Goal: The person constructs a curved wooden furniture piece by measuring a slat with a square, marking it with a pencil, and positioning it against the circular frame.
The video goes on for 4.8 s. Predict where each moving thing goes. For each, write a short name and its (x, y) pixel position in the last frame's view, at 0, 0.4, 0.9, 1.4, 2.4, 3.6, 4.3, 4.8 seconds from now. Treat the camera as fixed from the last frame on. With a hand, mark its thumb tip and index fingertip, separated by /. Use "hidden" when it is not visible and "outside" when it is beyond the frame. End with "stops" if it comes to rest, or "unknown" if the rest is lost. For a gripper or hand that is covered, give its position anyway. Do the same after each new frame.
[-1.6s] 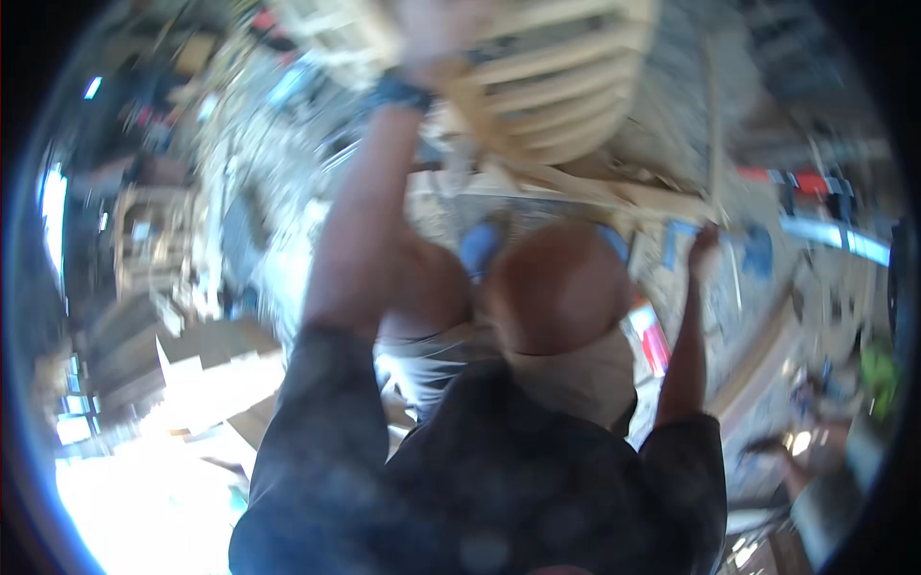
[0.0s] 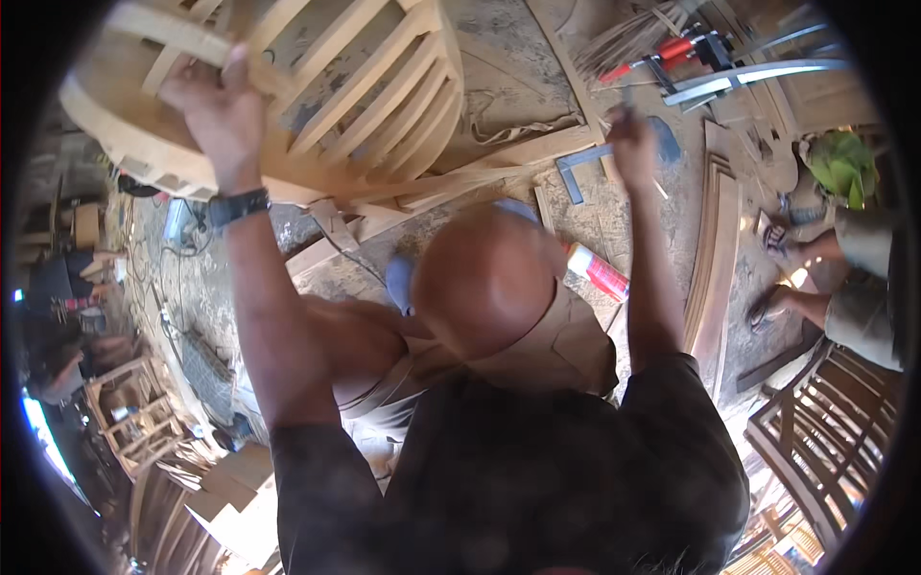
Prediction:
curved wooden slat: (194, 40) (166, 19) (164, 20) (187, 29) (228, 1) (278, 5) (267, 10) (266, 4)
metal try square: (587, 155) (601, 160) (604, 159) (510, 121) (500, 183) stops
dark marking pen: (629, 103) hidden hidden hidden outside outside outside outside
left hand: (257, 45)/(212, 45) (250, 43)/(201, 42) (244, 49)/(195, 50) (253, 41)/(203, 43) (283, 20)/(224, 19) (340, 58)/(340, 65) (328, 54)/(327, 67) (334, 52)/(338, 70)
right hand: (617, 118)/(614, 121) (570, 197)/(580, 189) (581, 194)/(589, 185) (524, 198)/(526, 184) outside outside outside outside

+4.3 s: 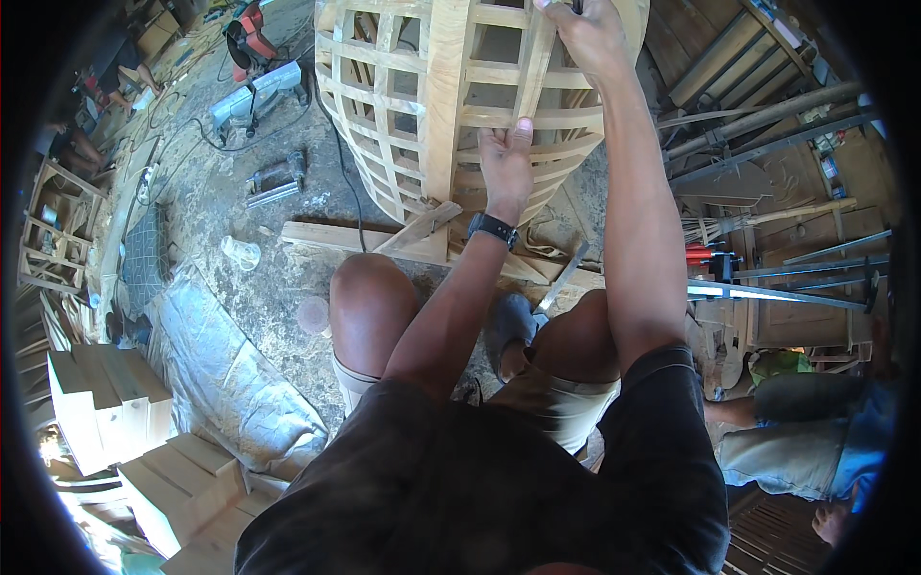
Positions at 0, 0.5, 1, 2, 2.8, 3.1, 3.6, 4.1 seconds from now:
curved wooden slat: (535, 60) (537, 55) (534, 47) (521, 41) (525, 36) (522, 43) (544, 41) (545, 42)
metal try square: (560, 282) (560, 282) (560, 282) (560, 282) (563, 270) (572, 264) (628, 223) (530, 200)
dark marking pen: (577, 7) (572, 2) outside (657, 154) hidden hidden (669, 343) (557, 300)
right hand: outside (542, 2)/outside (536, 3)/(546, 6) (637, 147)/(624, 158) (535, 314)/(542, 322) (618, 305)/(619, 308) (650, 335)/(664, 303) (557, 293)/(570, 242)

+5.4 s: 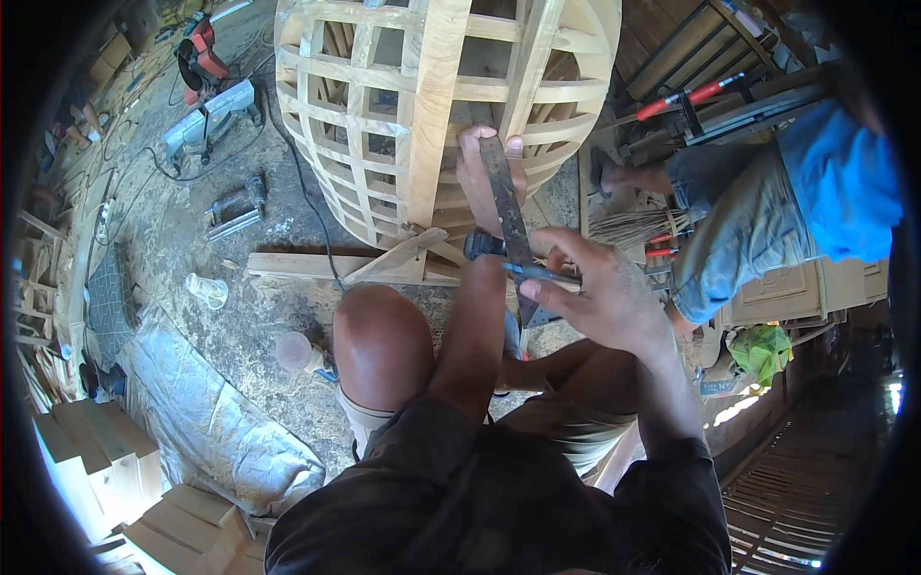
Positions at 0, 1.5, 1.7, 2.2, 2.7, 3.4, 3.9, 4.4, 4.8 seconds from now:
curved wooden slat: (531, 60) (531, 58) (537, 53) (534, 55) (529, 67) (535, 72) (519, 85) (518, 80) (514, 88)
metal try square: (508, 213) (510, 234) (501, 212) (505, 208) (517, 210) (519, 205) (513, 208) stops
dark marking pen: (540, 273) (488, 177) (531, 128) (578, 144) (583, 112) (593, 51) (563, 52) (590, 54) (593, 94)
left hand: (516, 139)/(493, 138) (515, 148)/(483, 126) (517, 143)/(483, 127) (518, 138)/(480, 126) (524, 139)/(483, 126) (520, 140)/(479, 126) stops
right hand: (537, 290)/(540, 239) (506, 188)/(509, 152) (546, 159)/(544, 132) (570, 133)/(559, 118) (558, 107)/(556, 79) (574, 33)/(587, 18) (547, 33)/(567, 2) (573, 33)/outside (548, 78)/(544, 67)

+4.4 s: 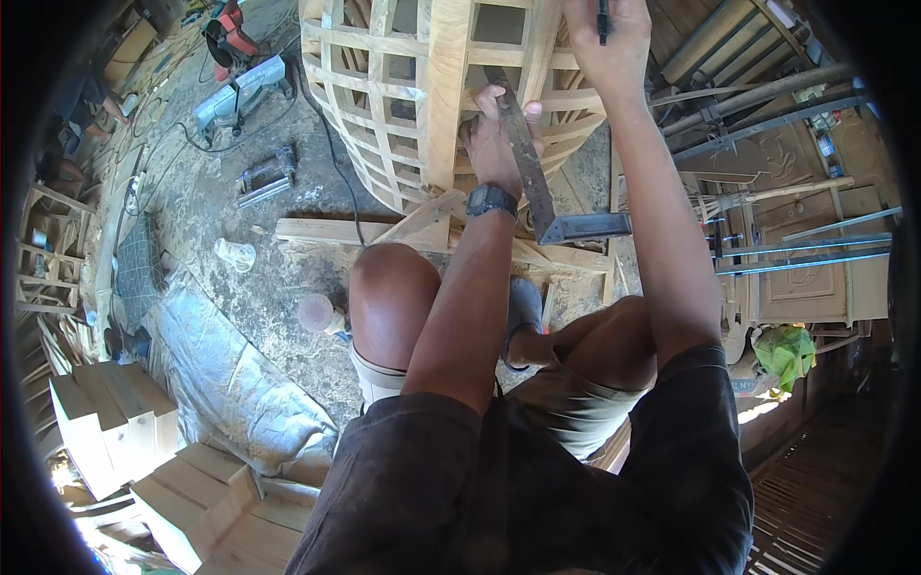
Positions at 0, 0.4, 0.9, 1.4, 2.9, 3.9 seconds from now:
metal try square: (528, 165) (530, 165) (537, 167) (543, 169) (514, 124) (514, 88)
dark marking pen: (603, 19) (606, 55) (489, 66) (495, 79) (438, 184) (447, 135)
right hand: outside (558, 39)/(555, 30) (515, 91)/(536, 86) (514, 103)/(530, 94) (476, 173)/(470, 148) (499, 125)/(502, 97)

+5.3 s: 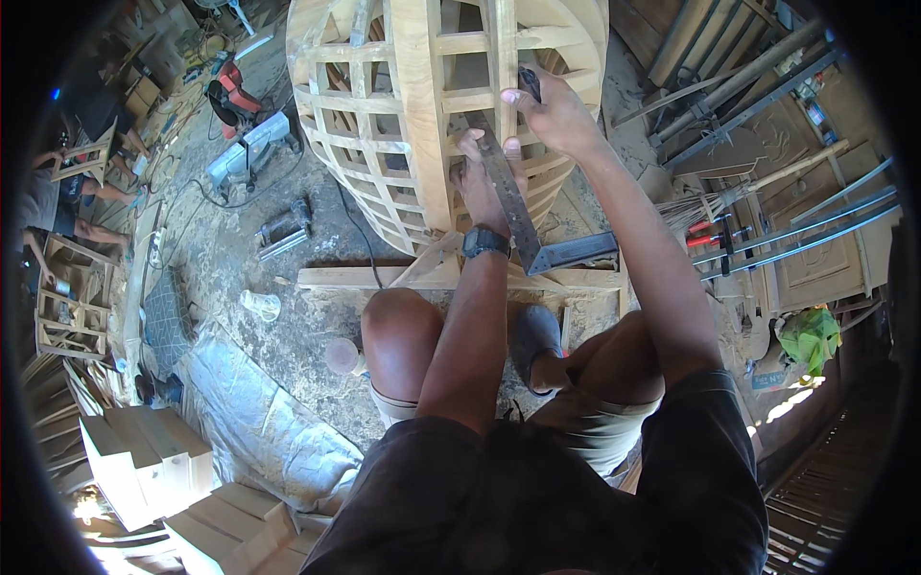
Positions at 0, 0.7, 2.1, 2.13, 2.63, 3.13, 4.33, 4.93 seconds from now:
curved wooden slat: (504, 60) (507, 73) (509, 35) (507, 36) (511, 34) (510, 30) (519, 32) (517, 35)
metal try square: (509, 201) (506, 215) (539, 197) (541, 196) (545, 183) stops
left hand: (515, 139)/(478, 131) (517, 156)/(479, 134) (502, 130)/(490, 124) (501, 127)/(490, 123) (483, 118)/(495, 110) (487, 128)/(473, 110) (519, 121)/(478, 111) (521, 119)/(487, 105)

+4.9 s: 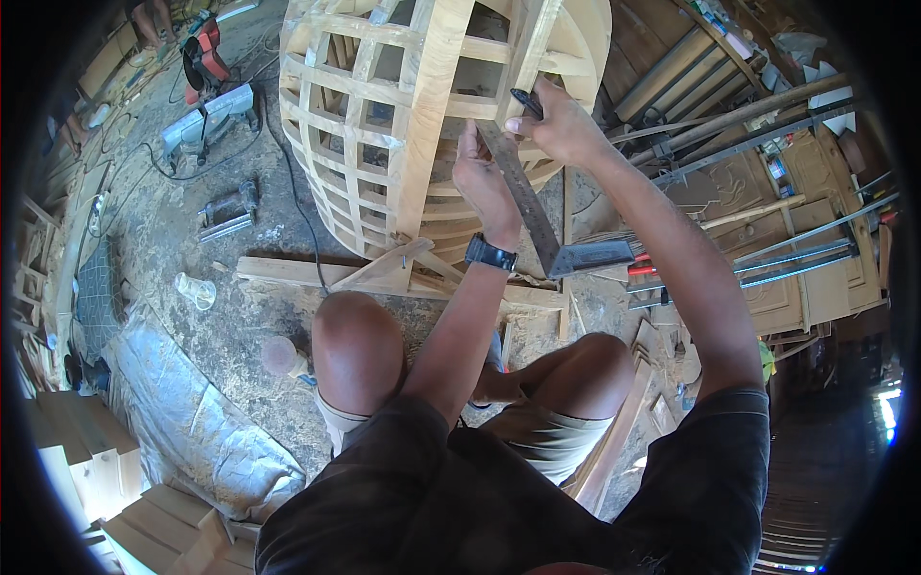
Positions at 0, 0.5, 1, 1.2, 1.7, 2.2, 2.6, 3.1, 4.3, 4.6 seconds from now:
curved wooden slat: (530, 55) (528, 54) (533, 49) (526, 60) (525, 50) (522, 37) (516, 30) (517, 28) (512, 20) (513, 46)
metal try square: (524, 201) (520, 202) (525, 209) (539, 217) (572, 236) (604, 256) (595, 255) (591, 253) (496, 200) (504, 253)
dark marking pen: (528, 103) (527, 102) (524, 113) (423, 220) (411, 174) (409, 135) hidden hidden (500, 66) (526, 80)
left hand: (512, 137)/(480, 116) (510, 135)/(478, 114) (499, 130)/(488, 116) (499, 136)/(491, 124) (503, 154)/(497, 144) (508, 158)/(502, 148) (507, 159)/(500, 151) (497, 155)/(492, 150) (493, 140)/(467, 130) (509, 196)/(490, 195)
right hand: (507, 122)/(523, 95) (508, 122)/(525, 92) (516, 124)/(524, 102) (454, 209)/(447, 177) (455, 188)/(457, 150) (446, 161)/(449, 131) (438, 164)/(433, 153) (428, 157)/(419, 135) (496, 73)/(521, 57) (520, 84)/(530, 77)

